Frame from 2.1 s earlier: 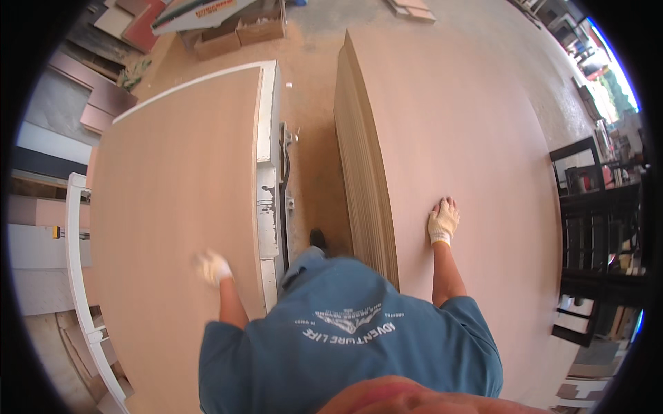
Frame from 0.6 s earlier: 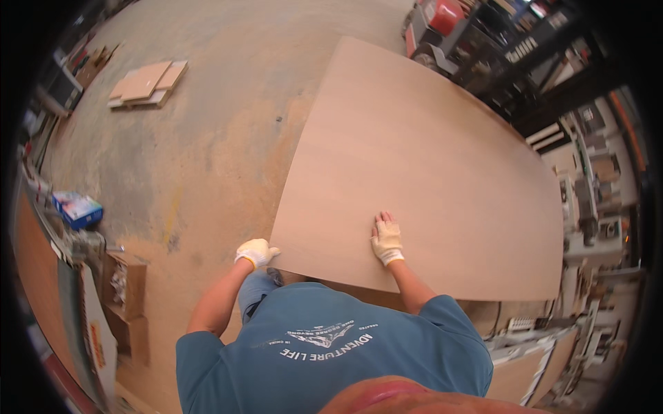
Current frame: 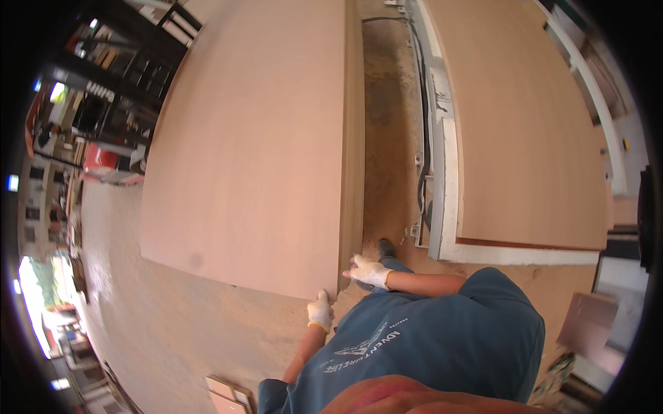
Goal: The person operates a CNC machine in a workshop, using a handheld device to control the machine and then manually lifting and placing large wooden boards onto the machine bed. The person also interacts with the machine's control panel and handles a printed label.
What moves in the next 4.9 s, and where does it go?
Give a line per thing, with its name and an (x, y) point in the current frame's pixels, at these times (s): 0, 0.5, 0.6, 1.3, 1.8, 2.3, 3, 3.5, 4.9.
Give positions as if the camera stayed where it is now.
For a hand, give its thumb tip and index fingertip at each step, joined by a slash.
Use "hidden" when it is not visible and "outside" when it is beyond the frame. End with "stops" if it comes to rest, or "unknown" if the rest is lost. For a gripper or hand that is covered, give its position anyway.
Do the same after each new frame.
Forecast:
large tan wooden board: (254, 129) (260, 118) (251, 129) (300, 154) (356, 205) (451, 223) (562, 238) (564, 275) (541, 270)
left hand: (321, 288)/(329, 300) (324, 286)/(333, 295) (312, 297)/(324, 305) (251, 314)/(265, 303) (297, 349)/(302, 338) (370, 365)/(373, 351) (506, 363)/(507, 351) (496, 390)/(493, 378) (392, 384)/(392, 376)
right hand: (343, 273)/(351, 261) (332, 263)/(338, 262) (337, 258)/(341, 256) (429, 291)/(426, 288) (479, 317)/(479, 311) (536, 302)/(536, 297) (589, 272)/(584, 268) (593, 283)/(589, 286) (551, 351)/(551, 346)

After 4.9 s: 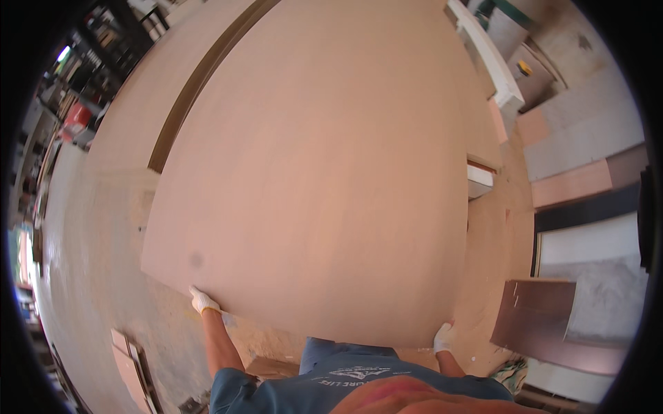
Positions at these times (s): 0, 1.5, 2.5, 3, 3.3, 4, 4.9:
large tan wooden board: (326, 145) (355, 84) (370, 63) (373, 59) (375, 65) (434, 95) (434, 95)
left hand: (189, 283)/(201, 287) (215, 186)/(219, 201) (238, 125)/(242, 137) (239, 115)/(241, 126) (236, 114)/(237, 123) (213, 210)/(210, 215) (165, 132)/(161, 128)
right hand: (449, 322)/(450, 317) (432, 224)/(422, 240) (438, 151)/(432, 162) (436, 142)/(429, 153) (434, 140)/(428, 152) (360, 120)/(361, 126) (272, 92)/(281, 87)

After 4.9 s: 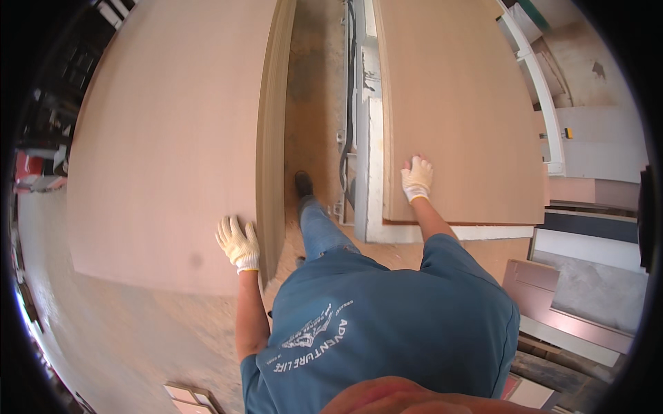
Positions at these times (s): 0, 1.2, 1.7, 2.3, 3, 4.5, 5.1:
left hand: (247, 224)/(232, 216) (185, 120)/(177, 126) outside outside outside outside outside
right hand: (405, 164)/(414, 157) (403, 40)/(410, 39) (408, 33)/(415, 32) outside outside outside outside

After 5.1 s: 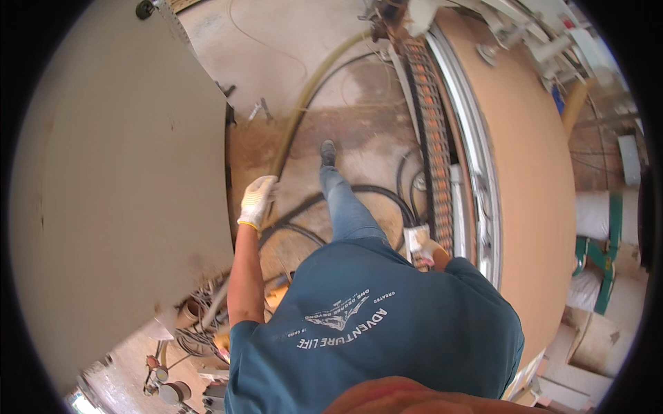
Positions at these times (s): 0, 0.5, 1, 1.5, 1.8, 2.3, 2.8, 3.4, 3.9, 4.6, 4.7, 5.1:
left hand: (271, 180)/(276, 180) (251, 80)/(254, 85) outside outside/(167, 0) outside/(167, 5) (168, 4)/(172, 11) outside outside stops
right hand: (416, 252)/(417, 252) (330, 52)/(332, 56) outside outside outside (120, 14)/(119, 17) (106, 38)/(100, 45) (113, 34)/(108, 37) stops

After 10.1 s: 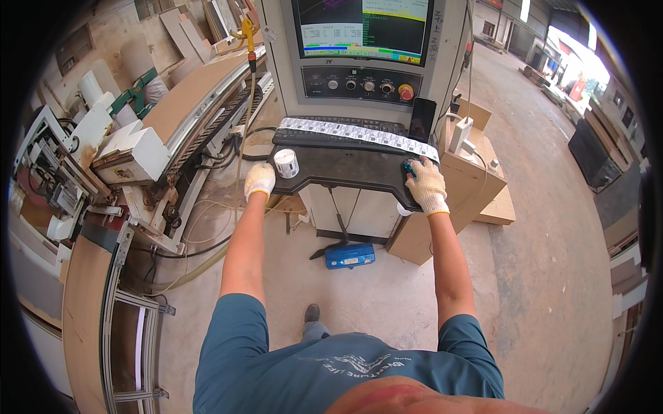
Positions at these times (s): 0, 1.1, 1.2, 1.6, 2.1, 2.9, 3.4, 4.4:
left hand: (265, 163)/(263, 169) (266, 163)/(263, 170) (266, 164)/(263, 170) (266, 164)/(263, 170) (264, 164)/(263, 168) (264, 164)/(262, 169) (264, 163)/(262, 169) (272, 172)/(284, 177)
right hand: (410, 176)/(411, 162) (411, 177)/(412, 163) (411, 177)/(412, 163) (412, 177)/(412, 162) (413, 177)/(415, 162) (412, 177)/(415, 164) (414, 176)/(420, 156) (368, 192)/(370, 189)

